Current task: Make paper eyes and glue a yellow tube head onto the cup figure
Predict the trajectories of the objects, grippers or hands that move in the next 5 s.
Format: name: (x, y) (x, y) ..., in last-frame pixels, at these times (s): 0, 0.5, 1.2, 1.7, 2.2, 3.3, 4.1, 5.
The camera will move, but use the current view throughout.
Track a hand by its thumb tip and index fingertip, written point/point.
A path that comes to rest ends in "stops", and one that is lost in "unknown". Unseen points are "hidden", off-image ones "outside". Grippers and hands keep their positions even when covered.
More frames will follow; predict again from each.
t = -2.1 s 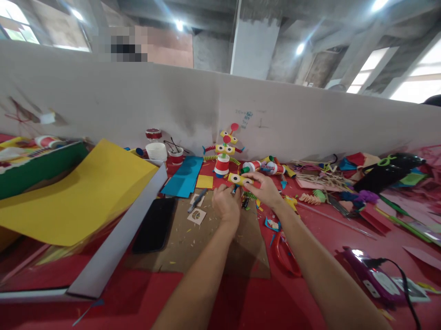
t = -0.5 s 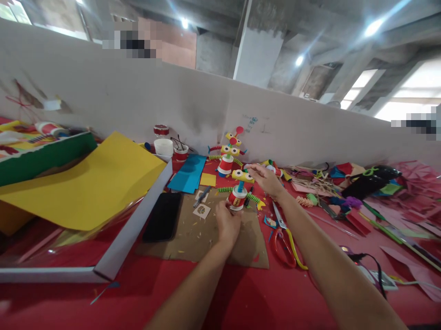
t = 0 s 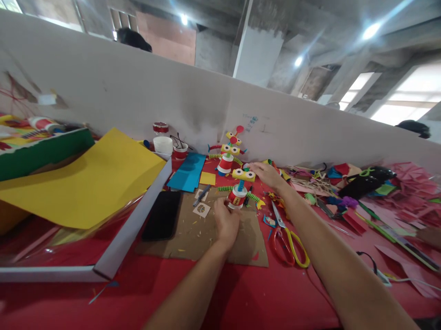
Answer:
left hand: (235, 207)/(231, 202) (244, 191)/(237, 186) (243, 188)/(241, 188) (243, 188)/(240, 191) (243, 188)/(238, 184) (235, 210)/(231, 200) (238, 208)/(230, 203) (241, 191)/(237, 186)
right hand: (250, 165)/(245, 169) (247, 177)/(246, 173) (249, 185)/(248, 178) (248, 185)/(245, 178) (249, 184)/(247, 175) (254, 176)/(253, 166) (251, 169)/(249, 169) (248, 182)/(244, 173)

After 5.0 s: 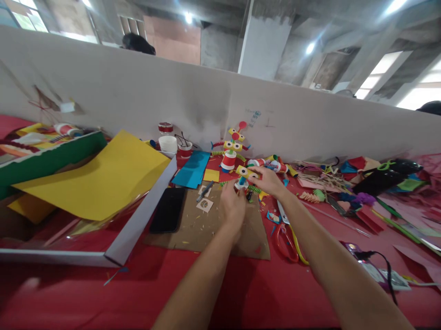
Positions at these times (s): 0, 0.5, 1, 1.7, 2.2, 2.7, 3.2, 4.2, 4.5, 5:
left hand: (242, 187)/(238, 182) (245, 182)/(242, 181) (242, 185)/(238, 183) (233, 201)/(232, 195) (233, 200)/(236, 188) (236, 203)/(241, 188) (235, 202)/(240, 189) (240, 197)/(243, 186) stops
right hand: (249, 178)/(245, 169) (249, 179)/(244, 171) (249, 178)/(244, 166) (251, 171)/(251, 160) (253, 177)/(252, 174) (243, 181)/(240, 177) (274, 158)/(268, 157) (243, 172)/(241, 167) (246, 178)/(243, 170) (247, 178)/(243, 171)

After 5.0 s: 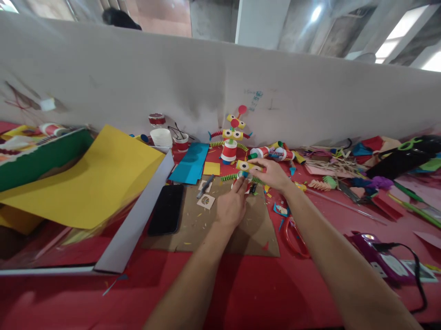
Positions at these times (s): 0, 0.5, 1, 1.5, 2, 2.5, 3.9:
left hand: (245, 194)/(248, 179) (241, 193)/(246, 183) (238, 195)/(245, 184) (213, 182)/(208, 180) (172, 174)/(179, 172) (211, 200)/(210, 204) (203, 190)/(206, 190)
right hand: (250, 171)/(245, 163) (251, 165)/(247, 155) (252, 155)/(248, 152) (306, 191)/(295, 198) (265, 203)/(269, 222) (223, 236)/(237, 247) (256, 166)/(253, 166)

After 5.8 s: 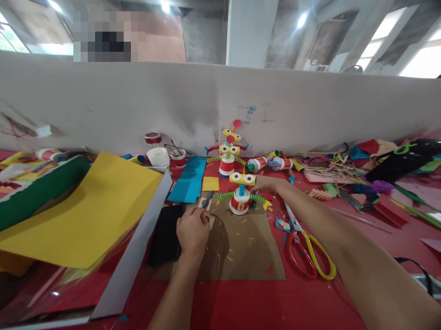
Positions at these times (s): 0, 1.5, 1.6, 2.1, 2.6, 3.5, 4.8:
small yellow paper square: (210, 184) hidden (211, 183) (211, 203) (239, 250) stops

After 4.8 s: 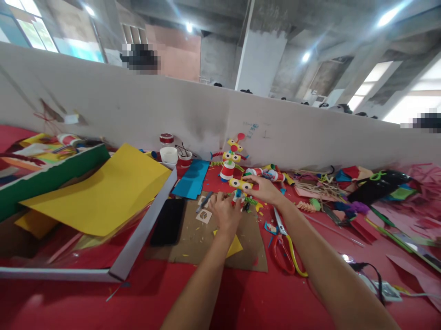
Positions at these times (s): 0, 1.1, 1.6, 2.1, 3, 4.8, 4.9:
left hand: (238, 199)/(235, 194) (224, 210)/(226, 202) (226, 212)/(230, 202) (237, 201)/(236, 198) (239, 196)/(236, 198) stops
right hand: (245, 190)/(241, 178) (249, 188)/(243, 178) (247, 178)/(245, 175) (247, 188)/(244, 186) (242, 195)/(237, 192) unknown

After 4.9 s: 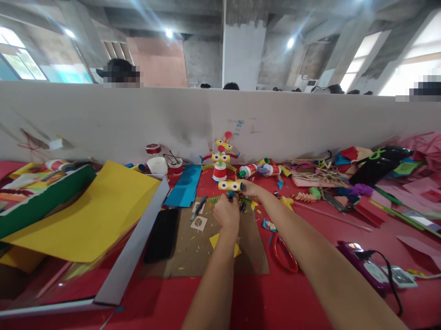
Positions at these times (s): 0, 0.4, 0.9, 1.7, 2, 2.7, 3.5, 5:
small green paper piece: hidden hidden hidden hidden hidden (241, 216) (231, 259) hidden
left hand: (233, 196)/(230, 200) (234, 196)/(230, 199) (233, 197)/(230, 199) (234, 198)/(230, 198) (234, 197)/(230, 198) (242, 226)/(237, 209) (231, 270)/(228, 253) (234, 197)/(230, 194)
right hand: (232, 193)/(232, 192) (232, 193)/(235, 194) (228, 191)/(233, 193) (234, 182)/(232, 183) unknown

